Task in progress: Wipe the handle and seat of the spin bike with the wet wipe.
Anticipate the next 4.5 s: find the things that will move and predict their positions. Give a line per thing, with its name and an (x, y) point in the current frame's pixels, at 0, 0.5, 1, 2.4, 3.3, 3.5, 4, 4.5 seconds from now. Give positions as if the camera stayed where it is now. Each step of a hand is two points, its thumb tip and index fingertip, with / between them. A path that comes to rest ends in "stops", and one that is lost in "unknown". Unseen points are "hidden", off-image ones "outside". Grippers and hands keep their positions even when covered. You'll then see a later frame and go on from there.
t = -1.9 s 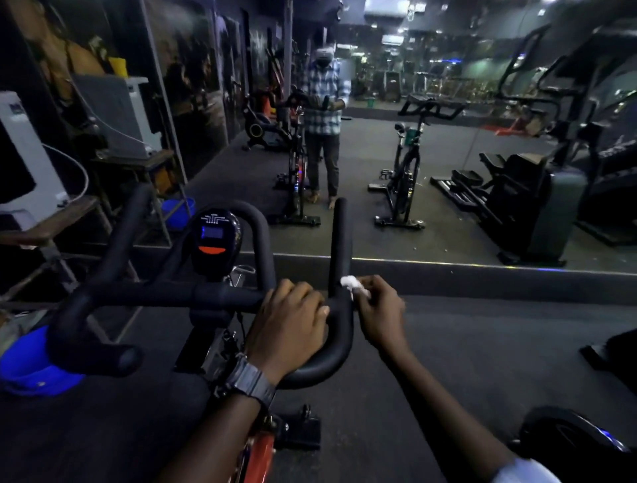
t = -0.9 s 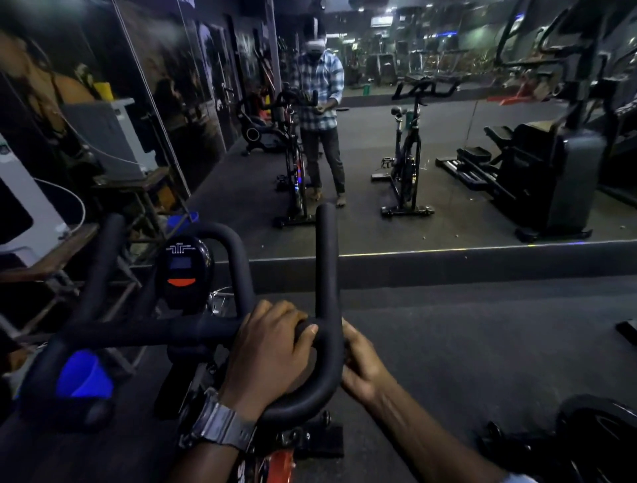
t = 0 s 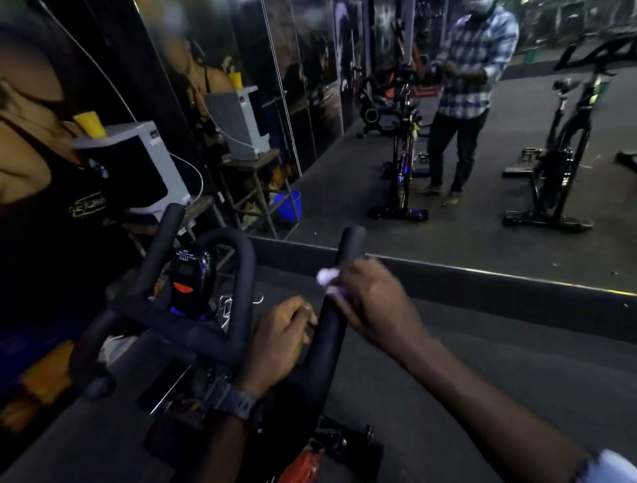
crumpled white wet wipe: (329, 279) (347, 276) (316, 340) (312, 317) (338, 379) (367, 267) (329, 260) (280, 380)
left hand: (311, 302)/(317, 319) (312, 302)/(315, 315) (314, 306)/(316, 323) (309, 360)/(308, 355) (311, 362)/(310, 354) (312, 361)/(308, 353) (293, 383)/(273, 338) (264, 409)/(252, 333)
right hand: (331, 290)/(325, 277) (357, 271)/(345, 259) (317, 348)/(316, 343) (313, 317)/(313, 312) (322, 375)/(307, 370) (364, 255)/(356, 247) (343, 281)/(324, 274) (286, 387)/(266, 363)

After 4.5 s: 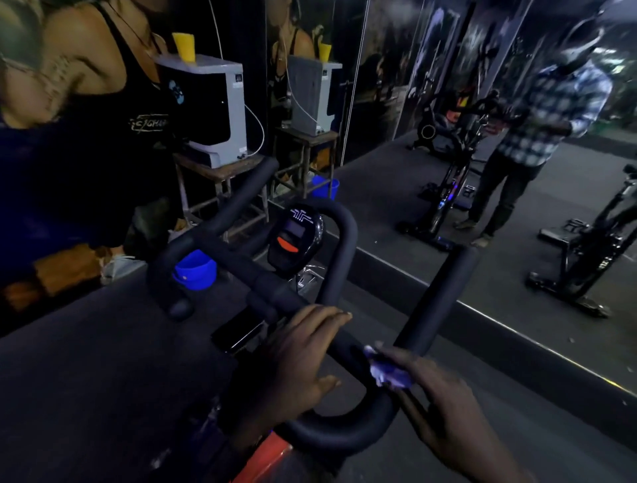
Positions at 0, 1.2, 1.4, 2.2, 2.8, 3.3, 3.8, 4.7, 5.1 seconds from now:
crumpled white wet wipe: (386, 369) (285, 294) (321, 338) (250, 314) (248, 301) (325, 254) (307, 278) (357, 211) (336, 246)
left hand: (340, 387)/(353, 313) (279, 310)/(275, 277) (245, 323)/(248, 282) (224, 314)/(233, 298) (215, 275)/(247, 289) (244, 261)/(270, 261) (260, 271)/(270, 268) (271, 188)/(285, 201) (271, 172)/(285, 200)
right hand: (389, 378)/(375, 348) (280, 302)/(289, 290) (325, 350)/(316, 337) (259, 314)/(256, 307) (247, 302)/(256, 291) (329, 259)/(332, 249) (316, 285)/(314, 280) (348, 215)/(340, 212) (335, 263)/(339, 249)

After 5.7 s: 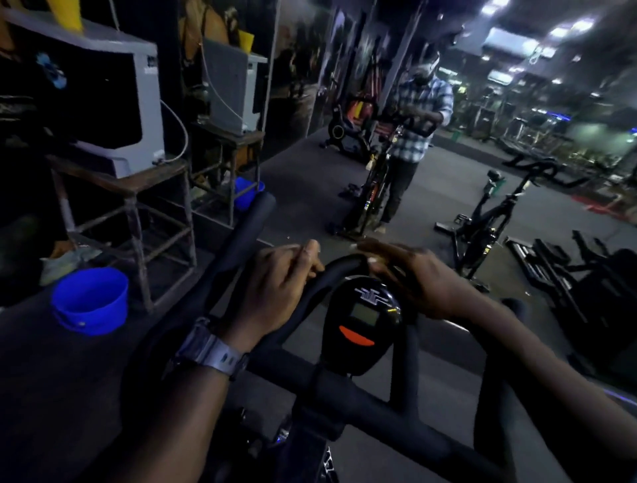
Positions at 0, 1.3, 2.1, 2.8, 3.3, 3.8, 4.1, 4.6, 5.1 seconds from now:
crumpled white wet wipe: hidden (279, 330) (303, 357) (329, 317) (385, 267) (370, 382) (324, 311) (242, 328) (188, 314)
left hand: (310, 239)/(318, 272) (254, 219)/(299, 266) (288, 238)/(316, 278) (292, 240)/(316, 276) (295, 244)/(318, 280) (291, 242)/(320, 280) (287, 241)/(320, 280) (186, 224)/(236, 256) (147, 234)/(211, 243)
right hand: (371, 262)/(357, 244) (278, 328)/(289, 315) (306, 387)/(300, 353) (338, 343)/(329, 310) (387, 295)/(377, 271) (366, 385)/(378, 407) (321, 343)/(321, 328) (246, 332)/(246, 332) (191, 332)/(189, 324)

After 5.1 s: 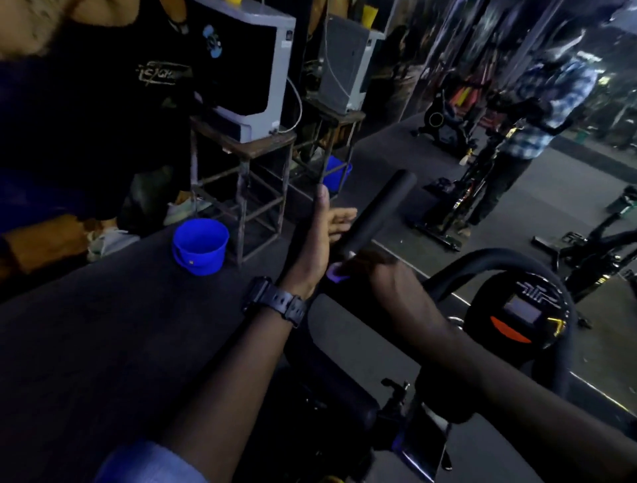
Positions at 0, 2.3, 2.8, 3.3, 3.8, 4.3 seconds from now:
crumpled white wet wipe: (338, 270) (382, 227) (393, 221) (407, 166) (294, 291) (323, 410)
left hand: (313, 191)/(355, 211) (324, 193)/(354, 208) (318, 190)/(354, 209) (320, 190)/(353, 210) (283, 254)/(316, 268) (262, 315)/(288, 306)
right hand: (342, 286)/(336, 279) (376, 244)/(377, 238) (406, 214)/(409, 219) (405, 169)/(416, 163) (306, 302)/(302, 283) (345, 412)/(326, 440)

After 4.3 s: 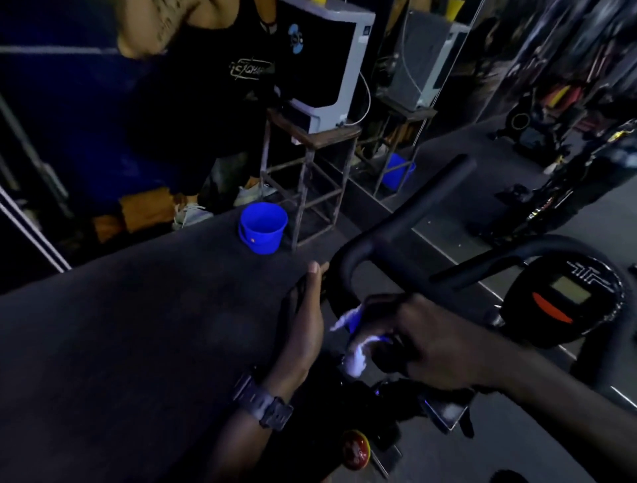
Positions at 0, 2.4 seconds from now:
crumpled white wet wipe: (355, 341) (379, 218)
left hand: (314, 258)/(335, 263) (326, 232)/(337, 243)
right hand: (374, 347)/(354, 362) (376, 236)/(382, 226)

